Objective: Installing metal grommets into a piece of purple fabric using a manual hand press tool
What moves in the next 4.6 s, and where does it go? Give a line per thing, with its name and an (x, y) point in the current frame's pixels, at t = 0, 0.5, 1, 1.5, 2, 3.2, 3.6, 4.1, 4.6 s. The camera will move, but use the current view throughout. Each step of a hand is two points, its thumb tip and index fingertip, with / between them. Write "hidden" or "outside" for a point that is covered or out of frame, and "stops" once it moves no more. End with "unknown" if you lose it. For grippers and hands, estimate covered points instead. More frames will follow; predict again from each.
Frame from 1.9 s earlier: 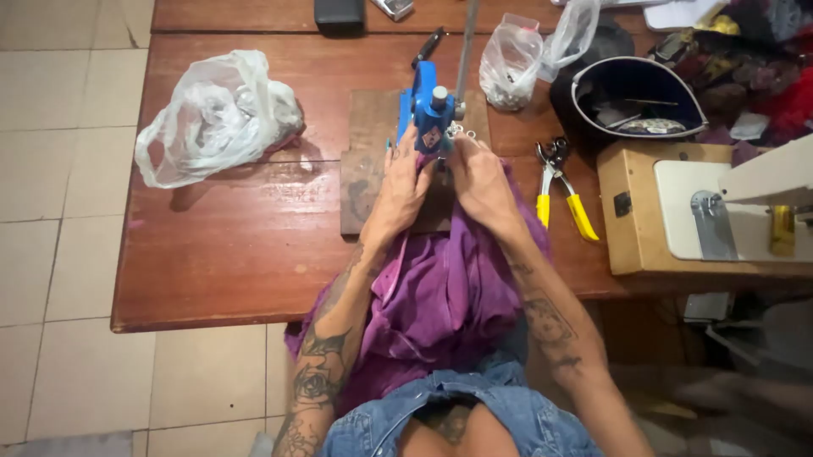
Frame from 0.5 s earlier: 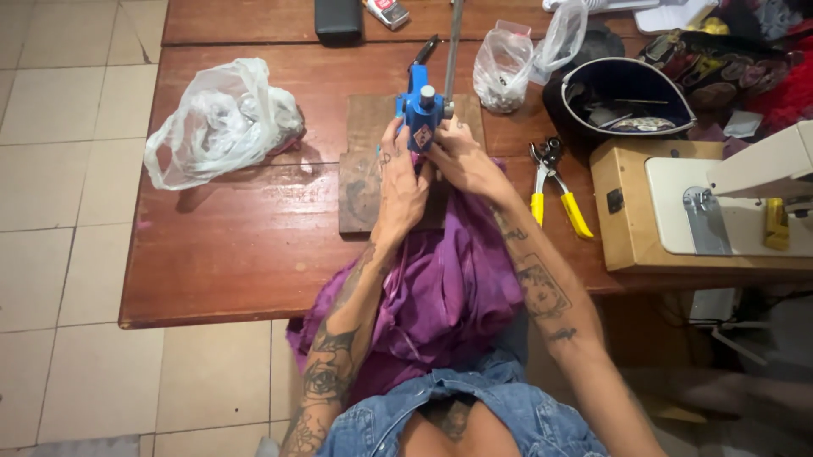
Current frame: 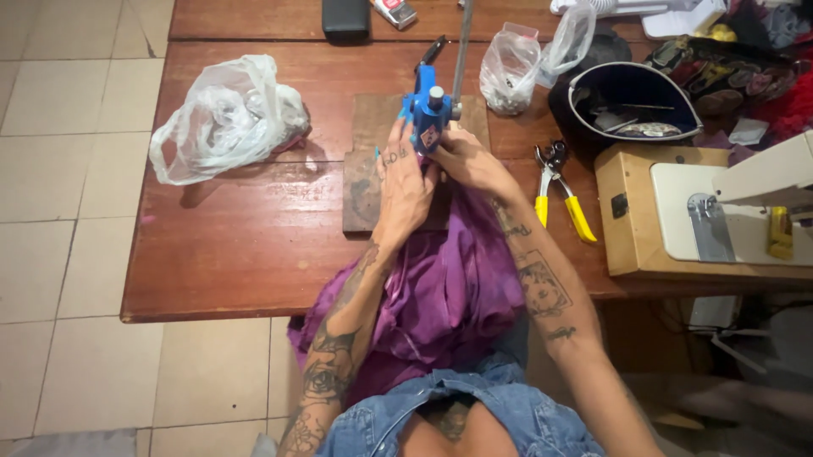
purple fabric garment: (426, 298) (429, 296) (429, 295) (426, 294) (426, 296) (426, 297) (428, 282) (427, 267) (423, 262)
left hand: (438, 167)/(411, 119) (436, 167)/(414, 124) (435, 165)/(413, 125) (436, 163)/(412, 127) (432, 170)/(411, 126) (427, 173)/(404, 124) (400, 180)/(409, 150) (384, 166)/(391, 139) (386, 163)/(392, 137)
right hand: (418, 145)/(422, 154) (430, 147)/(432, 142) (424, 141)/(438, 120) (435, 163)/(438, 143) (419, 163)/(420, 143) (413, 161)/(419, 152) (413, 156)/(420, 145) stops

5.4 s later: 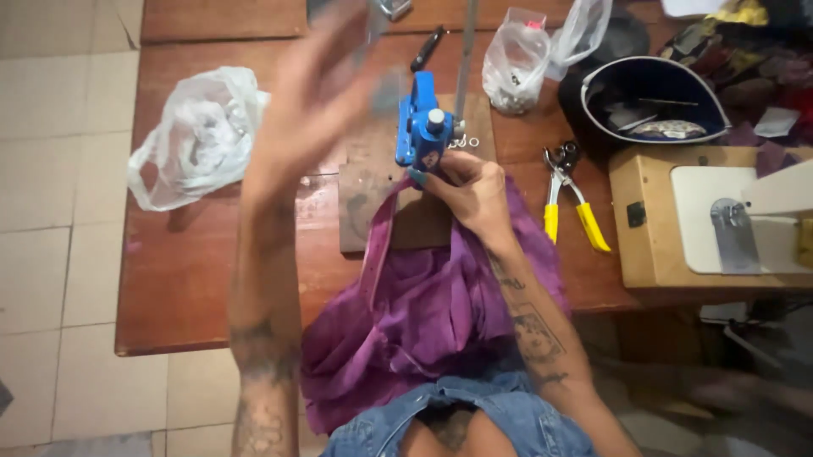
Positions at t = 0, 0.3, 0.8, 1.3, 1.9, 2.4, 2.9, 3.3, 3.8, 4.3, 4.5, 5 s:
purple fabric garment: (426, 311) (423, 320) (421, 326) (440, 336) (416, 287) (416, 287) (416, 287) (416, 287) (430, 321) (454, 328) (455, 329) (444, 316)
blue hand press with lever: (426, 126) (423, 129) (419, 165) (429, 155) (423, 136) (427, 147) (426, 134) (429, 124) (418, 128) stops
left hand: (380, 81)/(364, 13) outside (577, 191)/(558, 167) (523, 311)/(528, 297) (507, 324)/(509, 321) (462, 326)/(446, 339) (473, 327)/(473, 328) (501, 21)/(485, 30) (372, 187)/(335, 147) (410, 262)/(414, 277) (402, 258)/(397, 277) (380, 252)/(377, 269)
right hand: (418, 176)/(421, 163) (413, 176)/(414, 163) (422, 181)/(436, 183) (426, 204)/(436, 184) (386, 110)/(402, 62) (390, 97)/(409, 95) (395, 93)/(416, 90) (468, 132)/(468, 99) (452, 190)/(451, 178) (523, 246)/(528, 249) (520, 230)/(526, 240) (506, 208)/(528, 218)

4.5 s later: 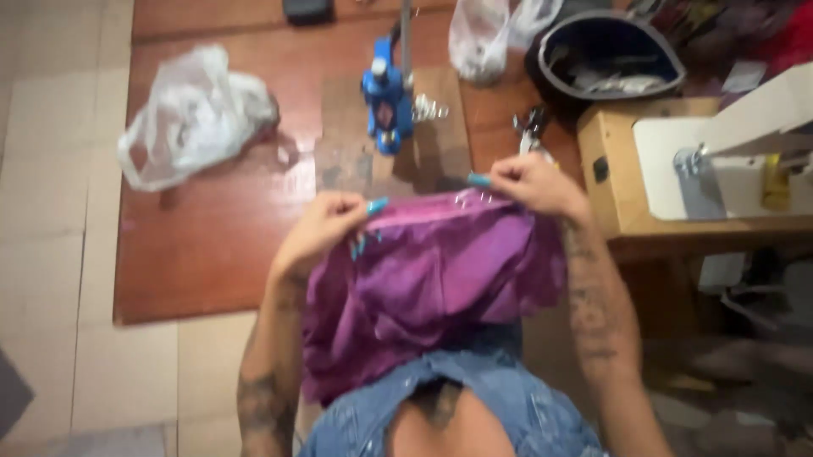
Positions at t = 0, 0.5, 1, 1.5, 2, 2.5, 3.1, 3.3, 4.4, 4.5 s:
purple fabric garment: (432, 279) (423, 270) (429, 259) (416, 264) stops
left hand: (373, 205)/(368, 224) (354, 202)/(351, 219) (351, 204)/(346, 213) (343, 203)/(343, 220) (339, 201)/(339, 221) (337, 206)/(340, 215) stops
right hand: (486, 176)/(493, 187) (476, 160)/(499, 169) (482, 114)/(493, 111) (423, 78)/(452, 59) (427, 88)/(433, 73) (432, 121)/(432, 104) (431, 125)/(456, 113) (440, 121)/(456, 117) (401, 131)/(415, 118) (392, 125)/(405, 113)

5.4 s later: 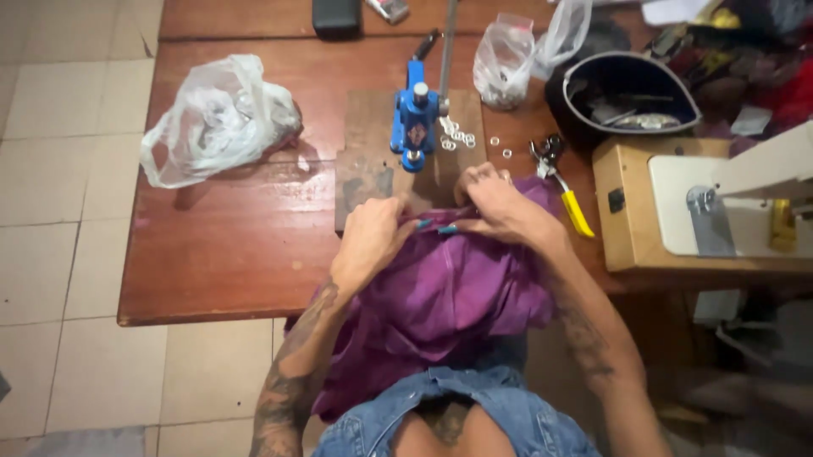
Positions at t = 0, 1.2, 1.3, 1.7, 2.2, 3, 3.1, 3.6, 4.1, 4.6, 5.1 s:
purple fabric garment: (434, 294) (428, 303) (426, 301) (424, 289) (418, 290) stops
left hand: (417, 224)/(405, 218) (372, 208)/(413, 202) (392, 212)/(424, 236) (399, 176)/(397, 190) (391, 142)/(390, 158) (392, 141)/(387, 161) (392, 146)/(387, 162) (389, 154)/(388, 130) (422, 157)/(434, 139) (417, 166)/(418, 131) (416, 168)/(410, 137)
right hand: (455, 229)/(463, 194) (438, 226)/(432, 223) (433, 236)/(431, 234) (439, 178)/(438, 169) (431, 147)/(439, 141) (426, 146)/(437, 142) (422, 151)/(435, 143) (420, 151)/(434, 145) (420, 152)/(434, 144) (426, 154)/(436, 139) (425, 153)/(441, 140)

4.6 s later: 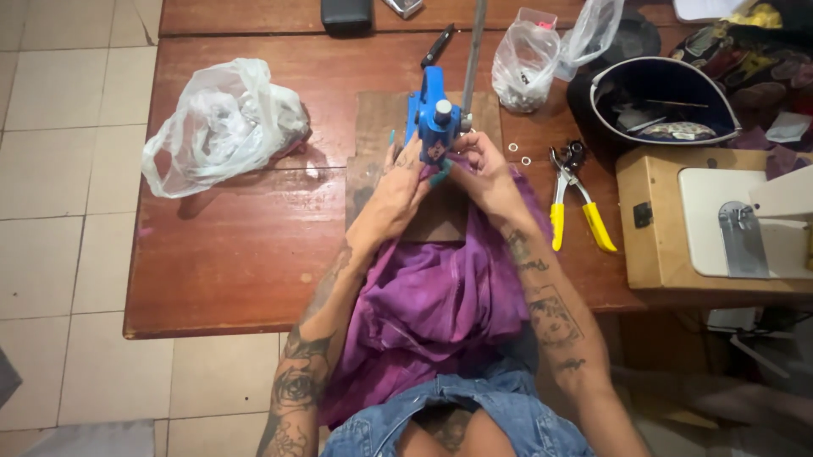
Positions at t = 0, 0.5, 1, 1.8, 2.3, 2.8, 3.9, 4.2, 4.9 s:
left hand: (433, 178)/(435, 141) (432, 179)/(426, 147) (426, 181)/(434, 150) (399, 194)/(411, 182) (409, 195)/(406, 169) (448, 171)/(455, 152) (433, 185)/(422, 143) (411, 197)/(421, 169) (402, 204)/(416, 195)

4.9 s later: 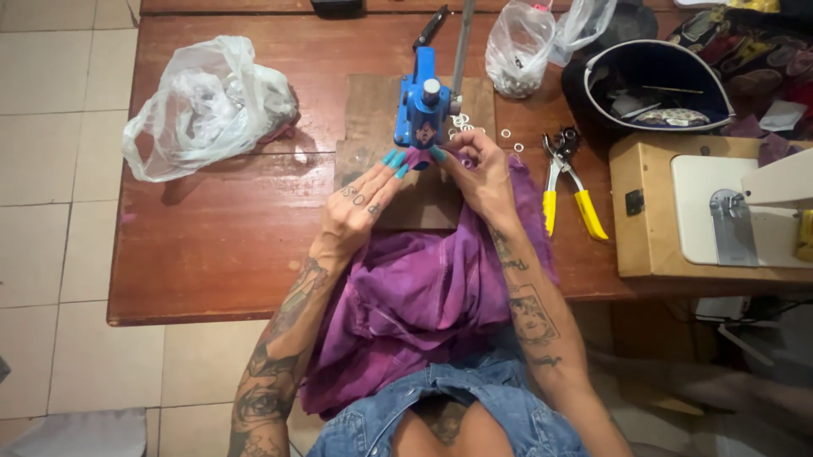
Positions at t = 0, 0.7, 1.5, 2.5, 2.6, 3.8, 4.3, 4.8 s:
purple fabric garment: (422, 298) (419, 300) (439, 290) (427, 290) (429, 291) (416, 296) (420, 290) (417, 289)
left hand: (388, 188)/(403, 179) (397, 165)/(396, 160) (402, 166)/(395, 147) (400, 168)/(391, 147) (399, 169)/(391, 149) (396, 168)/(404, 156) (394, 173)/(404, 160) (432, 151)/(428, 113)
right hand: (434, 154)/(443, 145) (433, 153)/(446, 142) (528, 133)/(538, 120) (496, 107)/(498, 114) (492, 112)/(496, 116) (443, 177)/(446, 173) (455, 168)/(459, 166) (456, 172)/(455, 168)

